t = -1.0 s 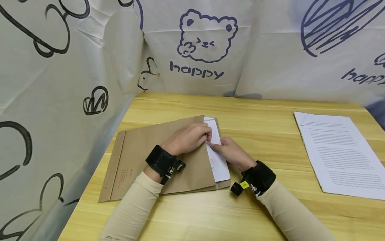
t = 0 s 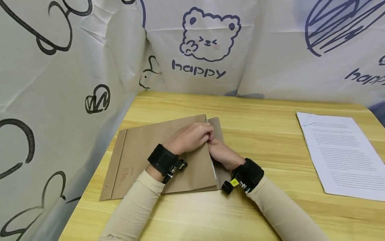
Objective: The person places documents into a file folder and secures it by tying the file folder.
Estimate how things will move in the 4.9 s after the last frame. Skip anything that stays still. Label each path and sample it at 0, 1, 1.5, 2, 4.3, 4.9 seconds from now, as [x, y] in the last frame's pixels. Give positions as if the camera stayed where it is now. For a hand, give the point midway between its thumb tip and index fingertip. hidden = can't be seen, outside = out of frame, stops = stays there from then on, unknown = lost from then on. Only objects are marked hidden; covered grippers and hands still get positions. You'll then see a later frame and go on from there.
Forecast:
stack of printed text pages with folded corner: [343, 153] [343, 153] [343, 153] [343, 153] [339, 152] [335, 148]
left hand: [208, 137] [217, 139] [242, 144] [265, 146] [314, 171] [308, 164]
right hand: [197, 144] [245, 140] [262, 136] [283, 134] [372, 143] [366, 139]

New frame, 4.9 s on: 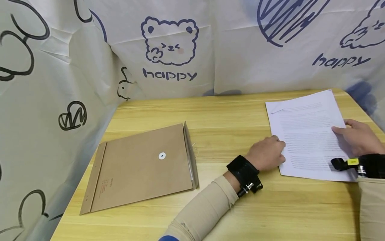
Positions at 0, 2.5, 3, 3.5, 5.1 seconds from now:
stack of printed text pages with folded corner: [309, 137] [252, 111] [233, 116] [229, 129] [244, 117]
left hand: [281, 155] [212, 116] [192, 117] [186, 122] [176, 131]

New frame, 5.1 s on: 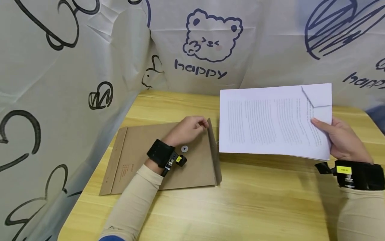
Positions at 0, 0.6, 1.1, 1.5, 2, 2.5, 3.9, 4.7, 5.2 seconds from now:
stack of printed text pages with folded corner: [275, 122] [267, 133] [264, 136] [260, 139] [265, 136] [261, 140] [250, 142] [245, 142] [239, 142]
left hand: [205, 127] [208, 139] [206, 141] [205, 140] stops
right hand: [309, 118] [296, 125] [292, 126] [287, 128] [291, 127] [289, 128] [273, 132] [264, 133] [257, 134]

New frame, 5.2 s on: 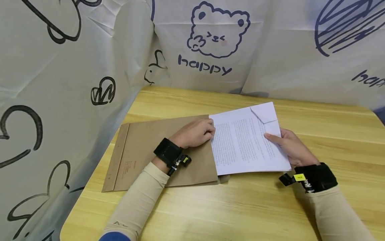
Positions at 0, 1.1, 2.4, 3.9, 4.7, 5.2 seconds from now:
stack of printed text pages with folded corner: [244, 141] [240, 142] [234, 144] [229, 146] [225, 147] [223, 148]
right hand: [262, 133] [251, 133] [237, 136] [227, 139] [218, 142] [214, 142]

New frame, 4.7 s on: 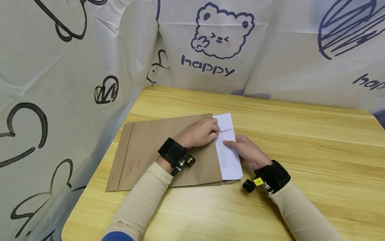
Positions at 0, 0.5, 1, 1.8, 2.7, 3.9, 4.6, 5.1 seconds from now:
brown string-tie file envelope: [168, 152] [168, 152] [168, 152] [169, 151] [168, 151] [172, 156] [174, 156] [180, 159]
stack of printed text pages with folded corner: [227, 147] [225, 148] [224, 150] [221, 154] hidden hidden hidden hidden
left hand: [212, 135] [212, 135] [212, 135] [213, 135] [213, 135] [212, 128] [209, 120] [207, 119]
right hand: [221, 143] [216, 143] [213, 142] [209, 145] [204, 145] [231, 158] [230, 176] [235, 164]

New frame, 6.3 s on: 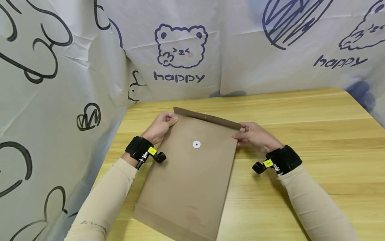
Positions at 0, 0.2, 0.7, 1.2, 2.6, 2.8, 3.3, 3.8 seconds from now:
brown string-tie file envelope: [191, 171] [200, 172] [211, 174] [212, 174] [207, 176] [205, 176] [198, 173] [213, 169]
left hand: [174, 119] [175, 121] [177, 123] [178, 123] [181, 128] [179, 128] [173, 124] [171, 132]
right hand: [234, 131] [237, 130] [236, 119] [235, 120] [230, 126] [233, 130] [235, 181] [247, 162]

